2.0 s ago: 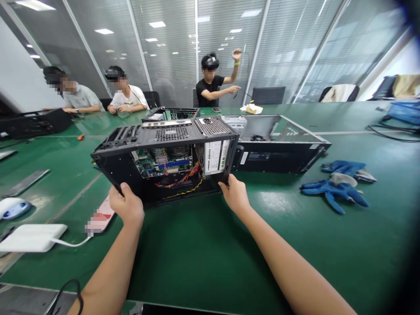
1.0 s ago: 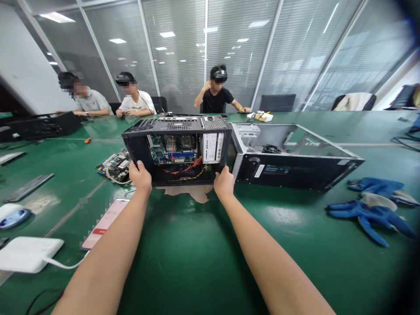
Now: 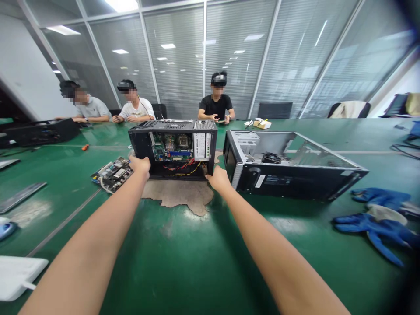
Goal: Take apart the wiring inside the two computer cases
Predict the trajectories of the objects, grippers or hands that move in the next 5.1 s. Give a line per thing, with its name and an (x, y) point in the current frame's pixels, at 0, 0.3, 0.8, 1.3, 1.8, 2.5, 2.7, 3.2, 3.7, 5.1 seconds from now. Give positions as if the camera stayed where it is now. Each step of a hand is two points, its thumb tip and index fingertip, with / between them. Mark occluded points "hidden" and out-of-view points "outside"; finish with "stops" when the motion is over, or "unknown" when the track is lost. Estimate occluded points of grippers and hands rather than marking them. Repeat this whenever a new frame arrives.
open computer case with bare silver interior: (287, 166) (287, 166) (286, 166) (292, 186) (341, 257) (305, 300) (287, 289) (283, 296) (274, 280) (274, 280)
black cooling fan: (271, 157) (271, 157) (271, 157) (271, 157) (271, 157) (271, 157) (271, 157) (271, 157) (271, 157) (258, 217)
left hand: (148, 155)/(140, 150) (208, 152)/(204, 140) (258, 166)/(255, 166) (249, 183)/(247, 183) (275, 284)/(262, 277) outside outside outside (190, 310)/(197, 267) (240, 189)/(234, 183)
right hand: (207, 176)/(213, 172) (260, 166)/(266, 160) (304, 172)/(308, 167) (321, 201)/(320, 193) outside outside outside outside outside (261, 219)/(256, 206)

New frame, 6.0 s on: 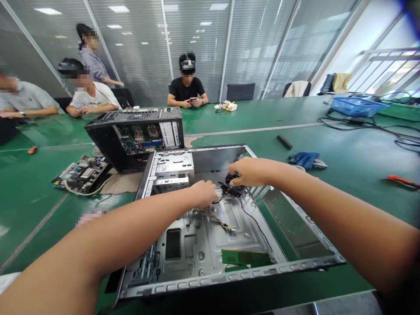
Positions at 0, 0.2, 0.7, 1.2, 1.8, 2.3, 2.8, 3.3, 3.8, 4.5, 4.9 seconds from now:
thin twisted cable with connector: (219, 198) (219, 189) (196, 134) (214, 135) (210, 155) (206, 171) (206, 181) (208, 184) (212, 180) (216, 190) (210, 185)
left hand: (210, 202)/(212, 202) (214, 190)/(214, 193) (202, 140)/(202, 143) (218, 172)/(214, 179) (203, 159)/(211, 145) (201, 171)/(201, 170) (200, 180)/(200, 184) (205, 181)/(204, 185) (209, 180)/(208, 181) (211, 183)/(210, 186) (210, 185)/(205, 183)
right hand: (232, 183)/(232, 177) (227, 175)/(232, 172) (224, 130)/(228, 133) (209, 141)/(206, 155) (210, 159)/(208, 168) (208, 175)/(209, 186) (208, 186)/(213, 196) (206, 185)/(211, 196) (207, 179)/(216, 186) (211, 185)/(215, 196) (208, 187)/(214, 199)

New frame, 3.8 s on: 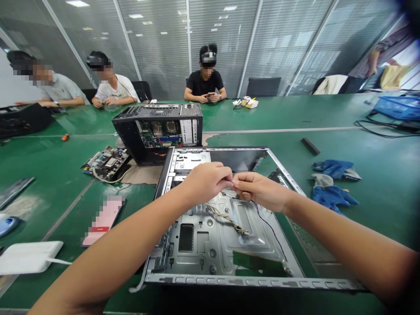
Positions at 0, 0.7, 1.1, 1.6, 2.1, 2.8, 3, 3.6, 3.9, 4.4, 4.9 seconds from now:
thin twisted cable with connector: (233, 183) (237, 194) (231, 188) (230, 188) (231, 185) (233, 183) (231, 183) (236, 186) (233, 181) (229, 184) (231, 185)
left hand: (230, 183)/(228, 184) (233, 187)/(231, 189) (231, 189)/(226, 186) (234, 187)/(226, 185) (233, 182)/(226, 183) (229, 177)/(227, 181) (224, 178)/(222, 184) (224, 177)/(227, 180) (228, 176)/(225, 179) (224, 181)/(221, 183) (222, 179)/(228, 183)
right hand: (230, 183)/(237, 190) (233, 189)/(235, 200) (230, 190)/(234, 202) (229, 185)/(233, 199) (229, 183)/(239, 194) (234, 180)/(246, 192) (231, 182)/(241, 194) (234, 181)/(234, 202) (235, 181)/(241, 199) (229, 184)/(237, 200) (233, 185)/(236, 196)

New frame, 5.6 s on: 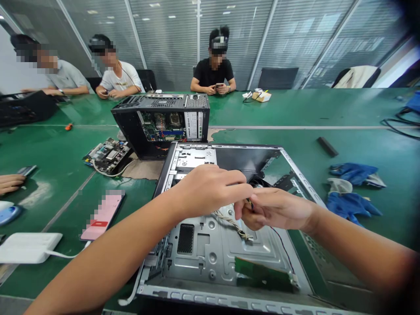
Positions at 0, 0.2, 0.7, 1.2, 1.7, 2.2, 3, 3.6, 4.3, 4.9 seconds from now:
thin twisted cable with connector: (248, 202) (249, 202) (243, 204) (244, 203) (242, 192) (242, 190) (237, 193) (235, 194) (239, 190) (236, 190)
left hand: (240, 190)/(238, 194) (239, 190)/(239, 196) (232, 188)/(230, 191) (238, 188)/(231, 194) (235, 187)/(233, 189) (234, 181)/(234, 185) (230, 186)/(230, 192) (230, 191)/(229, 195) (235, 186)/(233, 190) (232, 186)/(232, 191)
right hand: (248, 196)/(240, 219) (248, 202)/(255, 226) (243, 192)/(257, 209) (245, 192)/(261, 208) (242, 190)/(258, 206) (242, 189)/(254, 205) (237, 195)/(247, 211) (235, 199)/(248, 211) (240, 191)/(249, 211) (237, 188)/(239, 207)

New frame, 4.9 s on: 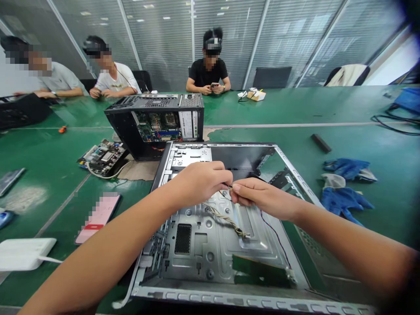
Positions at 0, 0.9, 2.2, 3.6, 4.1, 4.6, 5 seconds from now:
right hand: (230, 185)/(234, 204) (236, 183)/(234, 201) (234, 188)/(243, 203) (232, 188)/(245, 199) stops

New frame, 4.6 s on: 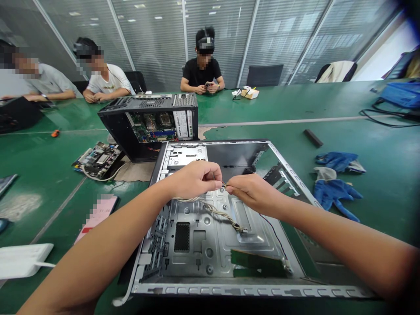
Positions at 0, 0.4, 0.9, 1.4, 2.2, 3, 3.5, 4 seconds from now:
left hand: (220, 186)/(216, 187) (220, 185)/(217, 184) (220, 186)/(215, 187) (220, 186)/(215, 187) (220, 186)/(215, 188) (221, 187)/(217, 187) (221, 181)/(221, 180) (224, 178)/(218, 180)
right hand: (225, 186)/(240, 196) (225, 186)/(238, 195) (224, 188)/(237, 196) (224, 188)/(238, 195) (225, 188)/(239, 196) (225, 189)/(233, 202) (229, 180)/(241, 195) (229, 177)/(241, 193)

